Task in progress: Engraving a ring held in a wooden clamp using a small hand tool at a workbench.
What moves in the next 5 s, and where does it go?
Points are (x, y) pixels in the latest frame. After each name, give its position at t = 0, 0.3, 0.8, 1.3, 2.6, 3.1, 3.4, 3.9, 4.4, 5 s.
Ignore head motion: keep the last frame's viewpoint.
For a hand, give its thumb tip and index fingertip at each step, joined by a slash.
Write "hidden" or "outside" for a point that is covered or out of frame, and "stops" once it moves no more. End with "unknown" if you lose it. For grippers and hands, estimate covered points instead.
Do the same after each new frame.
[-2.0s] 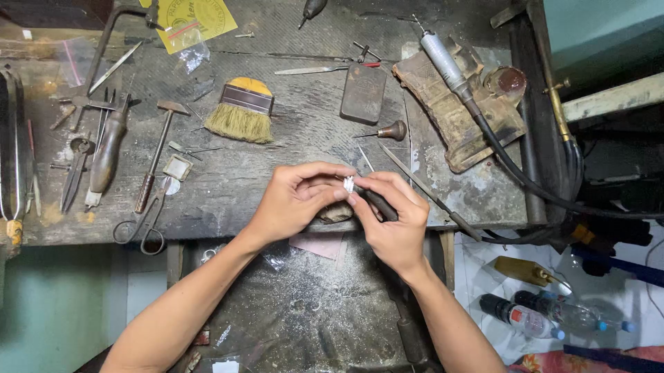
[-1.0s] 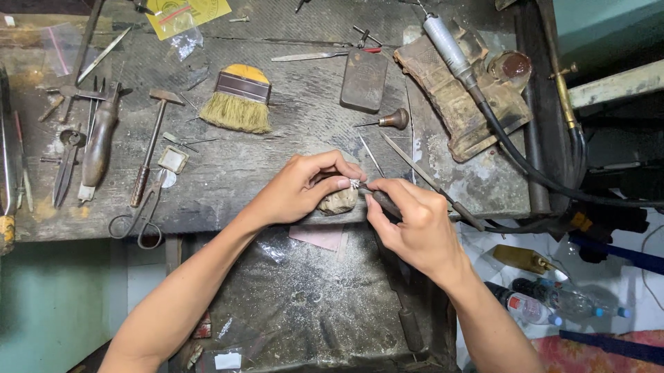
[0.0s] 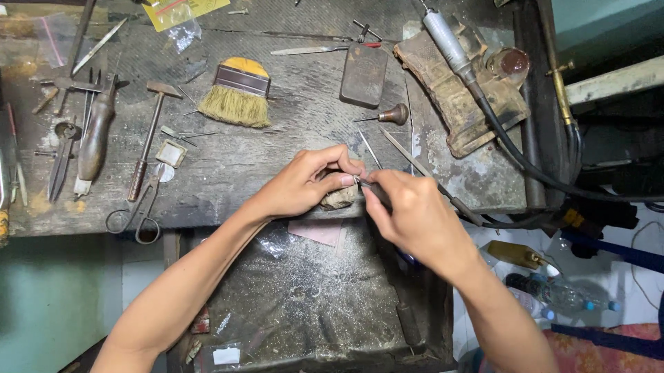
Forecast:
dark-handled engraving tool: (379, 194) (380, 193) (390, 180) (373, 200) (367, 199) (362, 198) (360, 197) (373, 202) (380, 201) (378, 190)
right hand: (374, 193)/(370, 186) (371, 193)/(369, 186) (378, 188)/(374, 181) (366, 199)/(362, 185) (364, 199)/(362, 184) (360, 202)/(359, 185) (362, 201)/(360, 186) (363, 204)/(361, 189) (368, 197)/(365, 185) (372, 191)/(370, 182)

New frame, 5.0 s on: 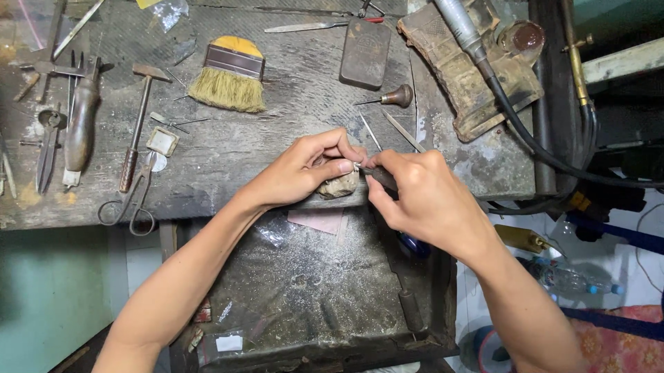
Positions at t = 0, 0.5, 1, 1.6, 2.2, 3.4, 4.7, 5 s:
dark-handled engraving tool: (381, 178) (382, 175) (382, 169) (380, 175) (375, 174) (415, 197) (418, 182) (417, 184)
left hand: (354, 166)/(361, 162) (352, 164)/(359, 160) (353, 165)/(359, 161) (354, 166)/(359, 162) (354, 165)/(358, 161) (353, 164)/(362, 160) (358, 179)/(361, 146) (357, 178)/(360, 145)
right hand: (374, 179)/(372, 170) (375, 177)/(375, 169) (371, 175)/(375, 172) (373, 179)/(372, 171) (372, 181)/(371, 170) (393, 192)/(387, 172) (399, 163)/(398, 152) (397, 168)/(400, 152)

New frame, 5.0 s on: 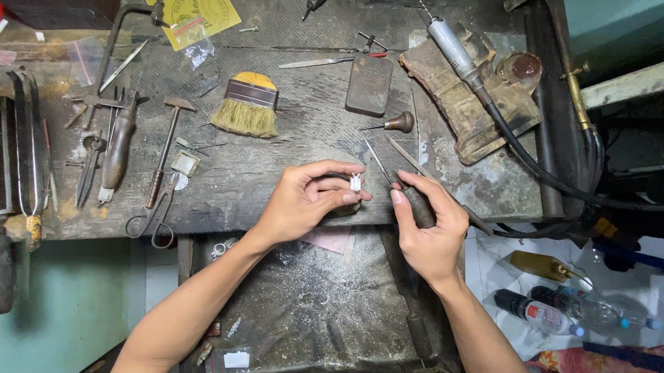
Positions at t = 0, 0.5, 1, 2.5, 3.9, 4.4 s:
small silver ring: (355, 182) (355, 184) (355, 183) (360, 199) stops
dark-handled engraving tool: (416, 204) (413, 200) (415, 204) (400, 229) (385, 231) (386, 229)
left hand: (359, 198)/(363, 168) (358, 197)/(359, 163) (359, 197)/(359, 167) (366, 210)/(359, 208) (365, 205)/(363, 210) (362, 205)/(359, 208)
right hand: (397, 189)/(400, 174) (408, 192)/(402, 177) (407, 195)/(404, 177) (380, 217)/(375, 213) (376, 213)/(370, 208) (375, 211)/(368, 208)

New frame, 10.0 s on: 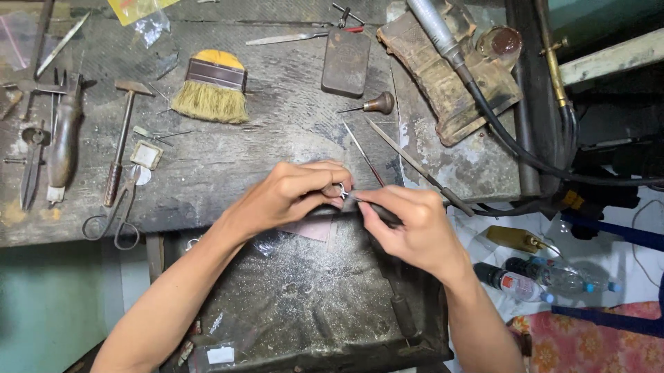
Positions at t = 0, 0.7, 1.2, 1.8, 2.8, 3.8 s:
dark-handled engraving tool: (383, 212) (383, 213) (381, 214) (376, 215) (367, 221) (375, 214)
left hand: (341, 201)/(343, 199) (347, 195)/(351, 180) (347, 200)/(346, 195) (346, 198)/(342, 198) stops

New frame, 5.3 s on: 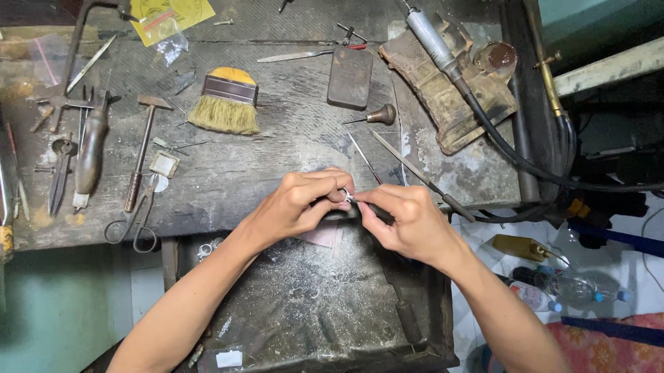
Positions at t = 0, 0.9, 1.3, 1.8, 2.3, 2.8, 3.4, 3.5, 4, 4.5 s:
small silver ring: (347, 196) (346, 194) (346, 197) (342, 181) (342, 177) stops
dark-handled engraving tool: (380, 212) (380, 204) (380, 204) (405, 222) (403, 221) (389, 204) (384, 197) (384, 196) (378, 189) (373, 185)
left hand: (347, 202)/(338, 207) (346, 202)/(336, 205) (346, 203)/(336, 206) (344, 188)/(340, 182) (339, 176)/(346, 171) (337, 175)/(352, 170) (336, 177)/(349, 172) (336, 177)/(349, 172) (336, 180)/(343, 170) (336, 181)/(336, 176)
right hand: (359, 206)/(355, 206) (364, 201)/(359, 201) (363, 201)/(361, 203) (384, 218)/(378, 205) (381, 212)/(377, 204) (370, 196)/(363, 186) (369, 194)/(361, 182) (369, 194)/(361, 181) (365, 190)/(360, 179) (360, 186)/(357, 177)

